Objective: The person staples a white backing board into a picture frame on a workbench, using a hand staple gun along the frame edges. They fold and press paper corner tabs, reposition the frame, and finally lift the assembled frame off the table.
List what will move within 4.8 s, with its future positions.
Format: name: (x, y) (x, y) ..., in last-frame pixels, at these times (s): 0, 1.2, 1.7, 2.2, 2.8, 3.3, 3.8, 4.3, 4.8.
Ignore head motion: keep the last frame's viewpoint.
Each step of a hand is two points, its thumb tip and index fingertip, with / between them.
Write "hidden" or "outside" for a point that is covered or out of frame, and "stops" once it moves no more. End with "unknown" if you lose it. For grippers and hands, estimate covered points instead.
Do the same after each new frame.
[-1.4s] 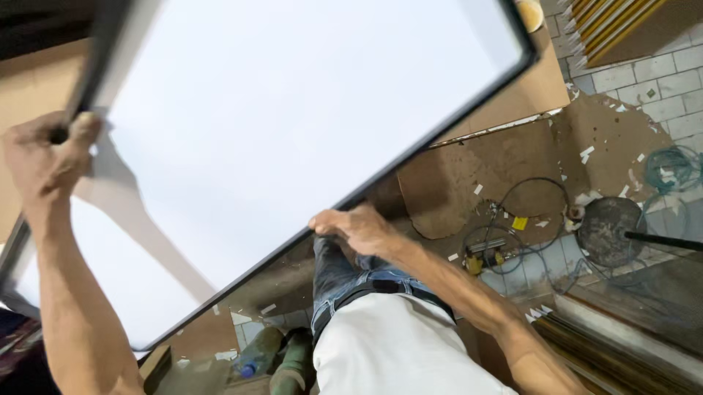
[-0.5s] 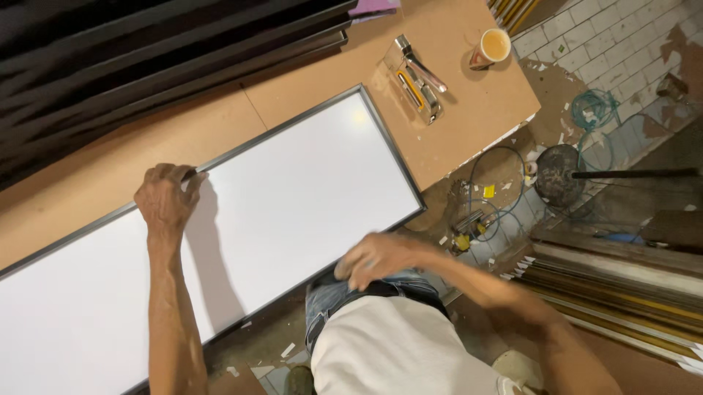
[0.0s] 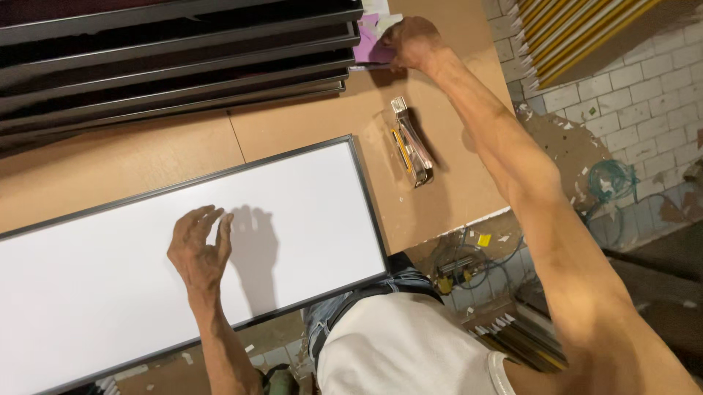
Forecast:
purple and white paper corner tab: (376, 35) (352, 205) (360, 136) (347, 140) (344, 146) (349, 149) (348, 153) (351, 154) (356, 148)
left hand: (227, 217)/(219, 212) (325, 202)/(331, 191) (327, 124)/(337, 115) (335, 125)/(332, 124) (329, 146)/(323, 145) (338, 145)/(327, 152) (345, 163)/(346, 144) (349, 162)/(352, 138) (378, 168)/(353, 144)
right hand: (385, 73)/(374, 40) (384, 214)/(393, 181) (379, 145)/(386, 129) (364, 145)/(368, 123) (358, 157)/(356, 160) (362, 163)/(360, 167) (359, 172)/(360, 170) (358, 176)/(361, 153) (369, 153)/(365, 147)

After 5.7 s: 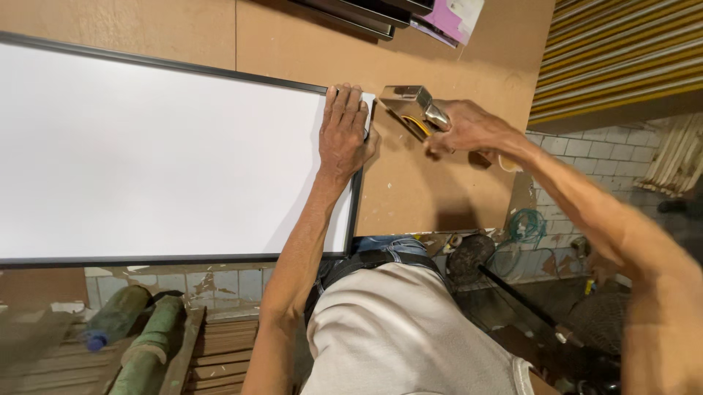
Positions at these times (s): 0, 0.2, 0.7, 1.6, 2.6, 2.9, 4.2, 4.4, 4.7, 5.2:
metal staple gun: (417, 113) (414, 101) (407, 96) (449, 122) stops
purple and white paper corner tab: (367, 100) (368, 100) (369, 104) (355, 96) (347, 93) (347, 93) hidden hidden hidden hidden
purple and white paper corner tab: hidden hidden hidden hidden outside (514, 17) (375, 245) (364, 240) (366, 238) (345, 220)
left hand: (368, 125)/(363, 103) (368, 128)/(363, 104) (372, 131)/(367, 107) (360, 124)/(358, 90) (306, 242)/(302, 228) (294, 246)/(298, 233) (359, 247)/(363, 242) (353, 248)/(359, 242) (362, 273)/(349, 258) (331, 248)/(331, 237)
right hand: (437, 147)/(444, 145) (440, 116)/(434, 101) (440, 110)/(429, 96) (429, 70)/(436, 44) (453, 34)/(458, 32) (506, 24)/(526, 28) (400, 241)/(400, 217) (391, 230)/(384, 220) (387, 223)/(385, 223) (365, 206)/(365, 205)

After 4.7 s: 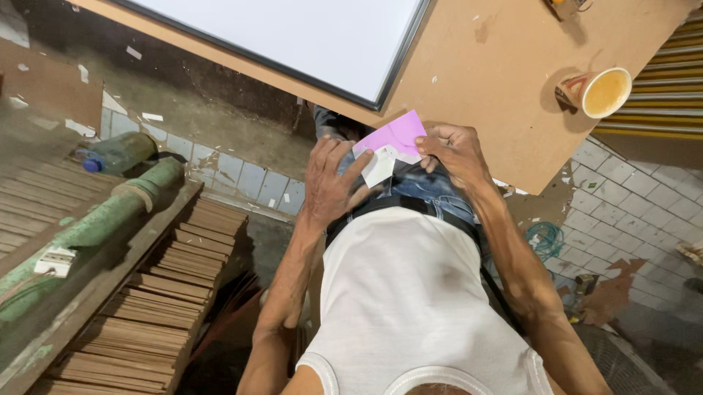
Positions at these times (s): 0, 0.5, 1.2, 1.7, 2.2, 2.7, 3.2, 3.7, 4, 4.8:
purple and white paper corner tab: (390, 144) (374, 115) (375, 110) (374, 107) (372, 107) (374, 108) (380, 111) (375, 102) (373, 102) (362, 108)
left hand: (370, 178)/(363, 150) (347, 140)/(352, 125) (346, 128)/(350, 109) (345, 126)/(349, 108) (345, 126)/(348, 107) (345, 126)/(349, 106) (343, 123)/(354, 105) (348, 122)/(356, 105) (361, 108)/(361, 100) (348, 127)/(402, 96)
right hand: (420, 139)/(417, 141) (403, 108)/(403, 110) (402, 94)/(403, 95) (400, 94)/(402, 93) (399, 91)/(399, 92) (400, 93)/(401, 94) (405, 116)/(396, 83) (377, 92)/(389, 93) (374, 93)/(390, 95) (373, 113)/(379, 110)

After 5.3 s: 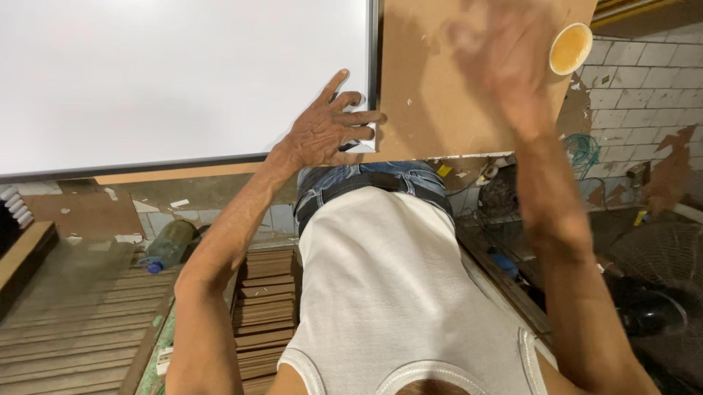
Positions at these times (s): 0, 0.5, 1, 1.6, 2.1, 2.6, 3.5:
black picture frame with white backing: (159, 71) (159, 71) (159, 71) (159, 71) (159, 71) (159, 71) (141, 112)
metal staple gun: hidden (464, 29) (431, 168) (437, 157) (443, 134) (474, 26) (474, 26)
purple and white paper corner tab: (365, 144) (378, 138) (386, 142) (402, 136) (401, 134) (394, 127) (418, 105)
left hand: (368, 158)/(365, 140) (368, 155)/(373, 136) (381, 149)/(375, 145) (396, 146)/(393, 143) (396, 139)/(393, 135) (385, 140)/(385, 119) (207, 182)/(192, 155)
right hand: (453, 50)/(465, 40) (488, 59)/(493, 19) (442, 186)/(444, 168) (442, 173)/(448, 162) (448, 155)/(460, 148) (492, 9)/outside (440, 29)/(446, 26)

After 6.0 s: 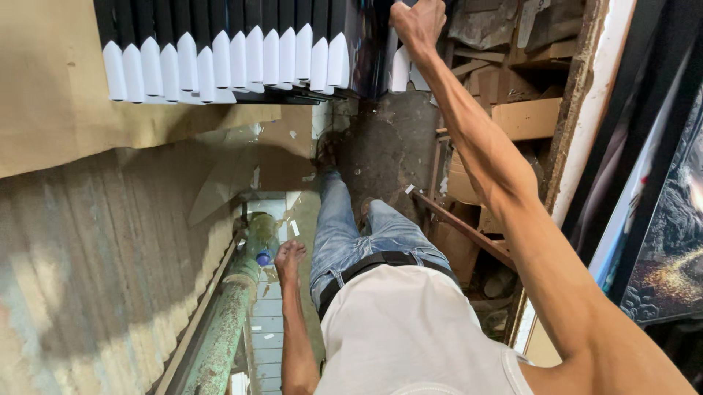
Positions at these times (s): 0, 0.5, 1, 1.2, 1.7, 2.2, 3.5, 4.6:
left hand: (294, 225)/(296, 224) (305, 231)/(307, 231) (422, 267)/(419, 262) (452, 348)/(449, 342) outside outside outside outside
right hand: outside/(398, 5) (384, 138)/(388, 123) (428, 335)/(427, 324) (430, 383)/(429, 374) outside outside outside outside

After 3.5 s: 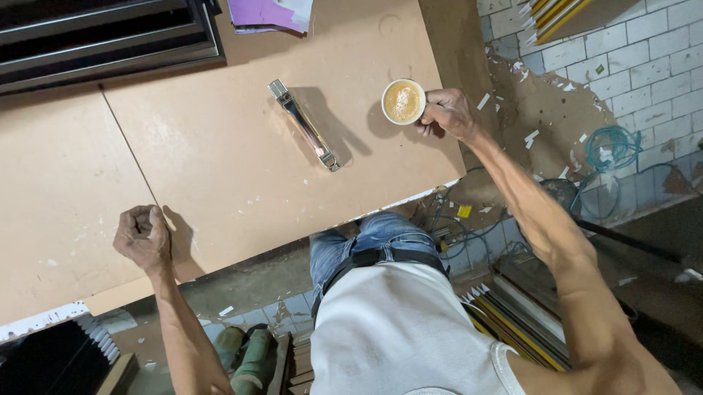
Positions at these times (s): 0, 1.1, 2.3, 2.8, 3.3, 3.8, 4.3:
paper cup of tea: (403, 103) (469, 349) (459, 359) (470, 334) (410, 92) (411, 100) (420, 93)
left hand: (153, 201)/(151, 206) (155, 203)/(150, 206) (156, 201)/(151, 209) (155, 201)/(151, 209) (157, 202)/(153, 208) (158, 205)/(153, 208) (158, 189)/(154, 189)
right hand: (425, 111)/(421, 121) (522, 334)/(528, 306) (543, 371)/(575, 365) (512, 344)/(517, 289) (437, 110)/(426, 118) (428, 118)/(420, 124) (429, 109)/(419, 103)

